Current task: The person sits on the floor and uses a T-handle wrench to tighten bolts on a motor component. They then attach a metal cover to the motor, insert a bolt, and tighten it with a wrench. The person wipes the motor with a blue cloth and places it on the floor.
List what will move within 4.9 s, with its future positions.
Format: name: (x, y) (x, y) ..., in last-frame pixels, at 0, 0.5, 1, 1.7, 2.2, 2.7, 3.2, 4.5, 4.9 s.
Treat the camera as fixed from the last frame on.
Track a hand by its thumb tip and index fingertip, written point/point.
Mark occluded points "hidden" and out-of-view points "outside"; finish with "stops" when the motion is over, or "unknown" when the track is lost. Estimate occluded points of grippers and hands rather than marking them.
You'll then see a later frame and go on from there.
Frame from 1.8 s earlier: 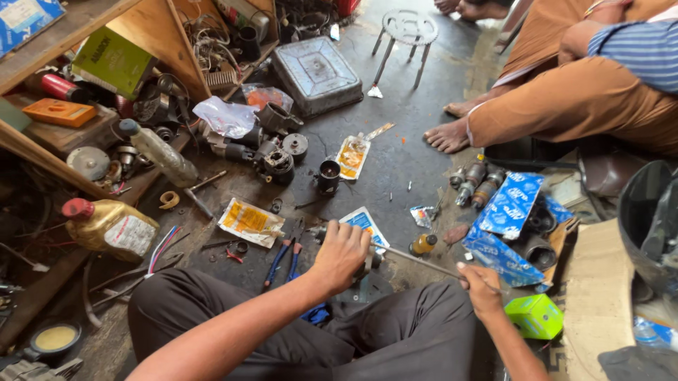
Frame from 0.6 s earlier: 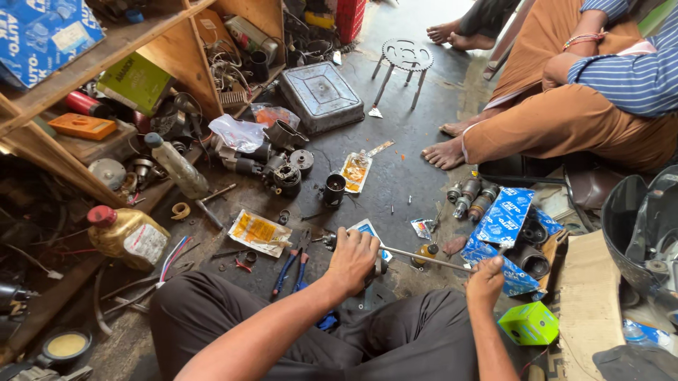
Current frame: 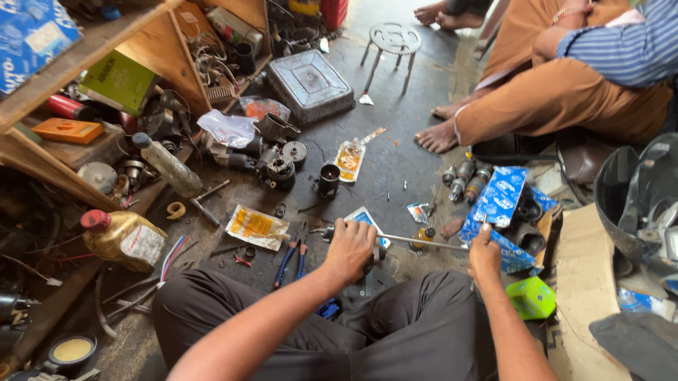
T-handle wrench: (429, 242) (440, 258) (437, 255) (428, 254) (425, 247) (423, 241) (426, 241) (428, 259) (424, 259)
left hand: (360, 254)/(367, 231) (370, 266)/(376, 216) (370, 265)/(377, 220) (372, 261)/(383, 225) (362, 258)/(374, 234) (362, 257)/(372, 232) (364, 259)/(375, 224) (366, 259)/(377, 237) (366, 266)/(376, 239)
right hand: (487, 227)/(472, 251) (514, 257)/(492, 270) (511, 252)/(491, 267) (461, 250)/(482, 253) (465, 249)/(481, 246) (459, 235)/(480, 231) (465, 232)/(486, 228) (467, 257)/(485, 253) (461, 252)/(480, 247)

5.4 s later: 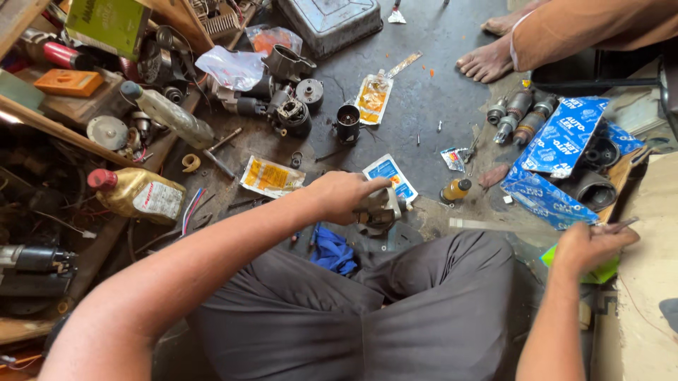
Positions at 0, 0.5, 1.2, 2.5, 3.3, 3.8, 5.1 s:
T-handle wrench: (519, 228) (490, 227) (443, 232) (437, 230) stops
blue cloth: (333, 251) (333, 251) (333, 251) (325, 243) (331, 261) (307, 222) (307, 222)
left hand: (355, 218)/(390, 183) (387, 195)/(385, 178) (361, 169)/(363, 200) (325, 246)/(317, 221) (351, 250)/(340, 243) (383, 219)/(378, 180) (363, 213)/(348, 187)
right hand: (583, 230)/(604, 228) (536, 220)/(562, 216) (511, 233)/(528, 227) (360, 266)/(365, 262) (392, 293)/(392, 291) (386, 214)/(402, 181) (388, 246)/(389, 205)

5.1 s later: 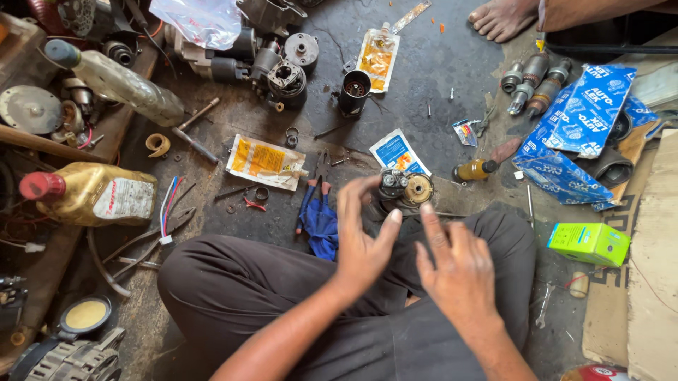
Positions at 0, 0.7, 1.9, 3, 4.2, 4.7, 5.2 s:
starter motor gear housing with solenoid: (400, 194) (411, 207) stops
black cylindrical motor body with silver cover: (354, 93) (354, 93) (354, 93) (354, 93) (470, 192) (501, 228) (472, 253)
left hand: (398, 216)/(378, 184) (411, 243)/(394, 260) (362, 205)/(355, 224) (352, 187)/(324, 153) (483, 234)/(430, 198) (495, 288)/(454, 203) (416, 213)/(417, 185)
right hand: (420, 247)/(428, 205) (399, 284)/(404, 267) (365, 271)/(378, 238) (420, 298)/(416, 266) (520, 261)/(523, 180) (513, 246)/(542, 199) (471, 268)/(519, 223)

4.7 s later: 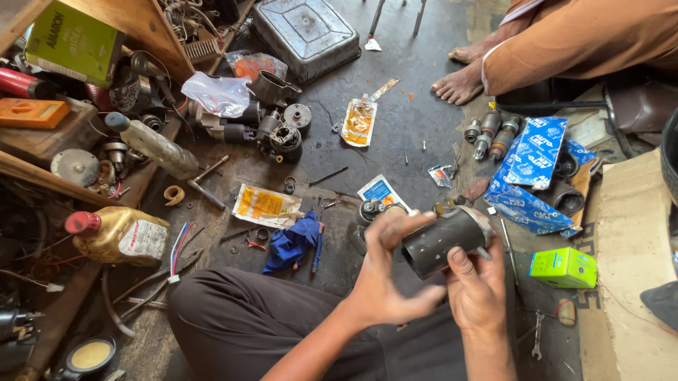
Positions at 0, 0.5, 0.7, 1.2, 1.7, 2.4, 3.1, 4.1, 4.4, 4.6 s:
black cylindrical motor body with silver cover: (445, 241) (429, 264) (460, 248) (429, 224) (415, 219) (408, 217) (405, 223) (408, 223) (404, 232) (401, 232)
left hand: (438, 280)/(398, 216) (384, 237)/(384, 217) (335, 211)/(340, 203) (366, 190)/(393, 205) (367, 183)/(396, 206) (364, 183)/(395, 205) (366, 185)/(394, 206) (361, 185)/(387, 206) (363, 187)/(384, 203) (367, 187)/(384, 205)
right hand: (455, 253)/(473, 218) (430, 278)/(462, 239) (455, 264)/(489, 226) (425, 243)/(452, 205) (414, 242)/(420, 205) (407, 238)/(404, 201) (398, 236)/(395, 202) (405, 178)/(403, 164) (399, 189)/(401, 196) (398, 189)/(402, 194)

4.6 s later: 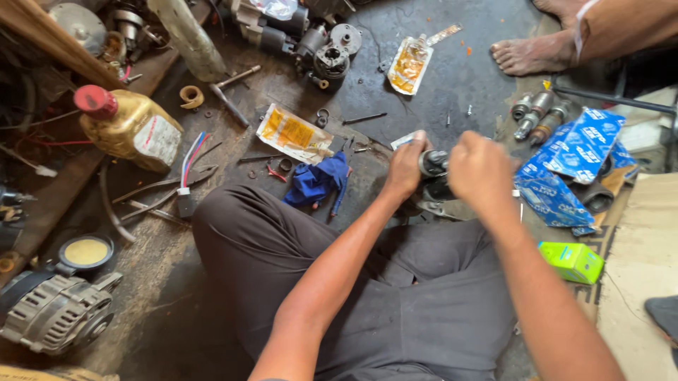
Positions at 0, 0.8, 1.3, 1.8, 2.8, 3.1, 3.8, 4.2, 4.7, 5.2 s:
black cylindrical motor body with silver cover: (445, 187) (439, 191) (455, 189) (451, 186) (461, 176) (451, 176) (470, 180) (472, 179) (468, 176) (470, 168)
blue cloth: (317, 180) (317, 180) (317, 180) (317, 180) (317, 180) (317, 180) (317, 180) (317, 180) (313, 177) (351, 219)
left hand: (419, 132)/(427, 156) (420, 136)/(426, 154) (420, 144)/(425, 158) (420, 147)/(430, 147) (436, 170)/(437, 152) (436, 175)/(443, 151) (444, 185)/(445, 167) (449, 189)/(449, 170) (444, 186)/(442, 164) (385, 129)/(377, 99)
right hand: (467, 141)/(465, 148) (464, 143)/(467, 151) (471, 128)/(475, 113) (471, 122)/(476, 113) (452, 162)/(456, 155) (449, 161)/(452, 155) (526, 183)/(512, 182) (416, 263)/(417, 257) (319, 190)/(322, 177) (361, 236)/(371, 231)

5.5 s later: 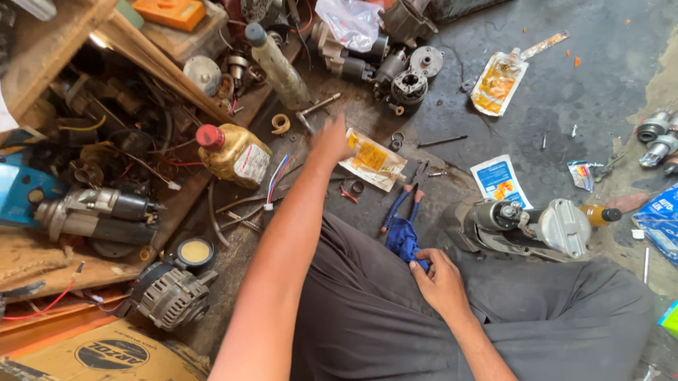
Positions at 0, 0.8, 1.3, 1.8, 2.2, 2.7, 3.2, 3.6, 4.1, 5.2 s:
blue cloth: (404, 241) (403, 241) (400, 239) (410, 223) stops
yellow and white grease pouch: (372, 159) (323, 106) (334, 117) stops
small metal bolt: hidden hidden hidden hidden hidden hidden (590, 288) (571, 325) (563, 331) (558, 323)
left hand: (355, 149)/(344, 118) (299, 101)/(295, 103) (360, 154)/(349, 135) (464, 236)/(478, 180) (509, 206)/(518, 151) (496, 162)/(494, 146) (553, 273)/(554, 265) (556, 330)/(559, 317) (550, 335)/(553, 323) (546, 333)/(543, 320)
right hand: (412, 264)/(419, 255) (411, 264)/(417, 254) (404, 261)/(413, 257) outside (612, 227)/(611, 219) (568, 201)/(571, 195) (601, 292)/(595, 282) (576, 330)/(584, 322) (567, 333)/(573, 320) (563, 330)/(569, 316)

